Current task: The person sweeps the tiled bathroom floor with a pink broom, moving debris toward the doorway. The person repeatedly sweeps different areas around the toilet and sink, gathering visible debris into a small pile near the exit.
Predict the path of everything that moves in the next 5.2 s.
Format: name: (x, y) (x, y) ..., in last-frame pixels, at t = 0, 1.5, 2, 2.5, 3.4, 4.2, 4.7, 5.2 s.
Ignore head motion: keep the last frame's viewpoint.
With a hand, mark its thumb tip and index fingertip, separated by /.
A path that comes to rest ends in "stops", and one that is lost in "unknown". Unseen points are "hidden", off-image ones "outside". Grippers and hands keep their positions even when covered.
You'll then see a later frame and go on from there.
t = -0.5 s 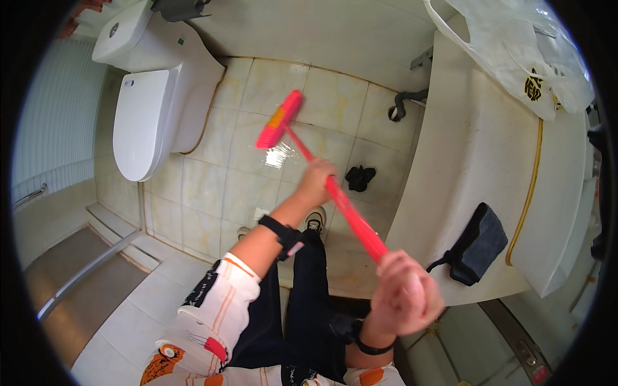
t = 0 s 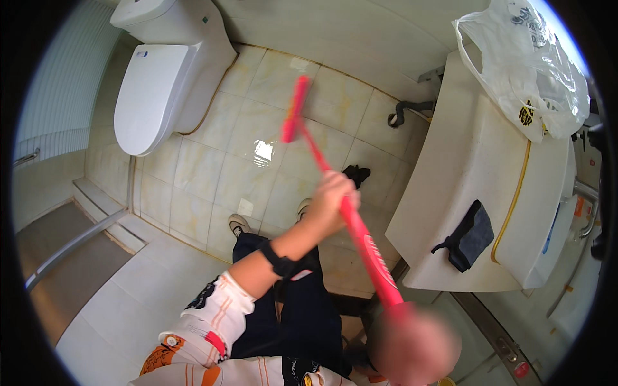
pink broom: (321, 161) (184, 259) (197, 269) (177, 292) (206, 260) (224, 249) (229, 306) (283, 274)
left hand: (354, 197)/(346, 200) (238, 248)/(231, 254) (252, 250)/(246, 255) (221, 273)/(216, 277) (270, 241)/(265, 246) (291, 230)/(286, 234) (267, 283)/(264, 290) (336, 246)/(329, 250)
right hand: (404, 368)/(408, 364) (241, 362)/(257, 360) (217, 357)/(229, 358) (211, 364)/(217, 367) outside (250, 367)/(268, 368) (296, 367)/(298, 368) (350, 363)/(359, 361)

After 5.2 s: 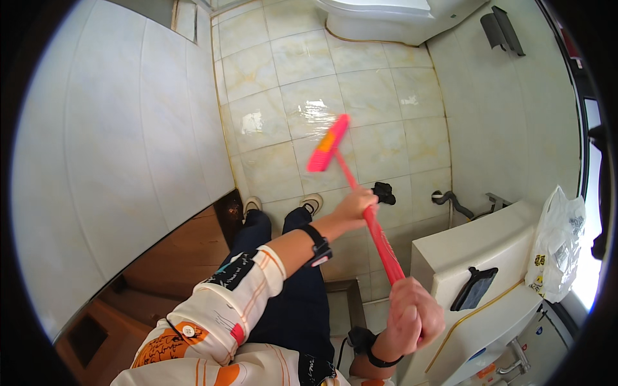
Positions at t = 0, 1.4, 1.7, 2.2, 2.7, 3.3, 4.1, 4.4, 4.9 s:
pink broom: (351, 180) (246, 188) (312, 164) (237, 135) (399, 158) (328, 93) (449, 81) (440, 99) (473, 94)
left hand: (375, 213)/(369, 210) (288, 201)/(279, 205) (366, 190)/(352, 193) (272, 159)/(267, 159) (409, 196)/(401, 193) (321, 132)/(315, 129) (423, 125)/(423, 120) (407, 140)/(409, 133) (440, 128)/(440, 124)
right hand: (401, 307)/(398, 313) (293, 275)/(304, 278) (328, 313)/(349, 323) (289, 208)/(290, 224) (438, 277)/(425, 294) (381, 164)/(380, 186) (508, 180)/(496, 194) (493, 189)/(480, 196) (511, 187)/(497, 186)

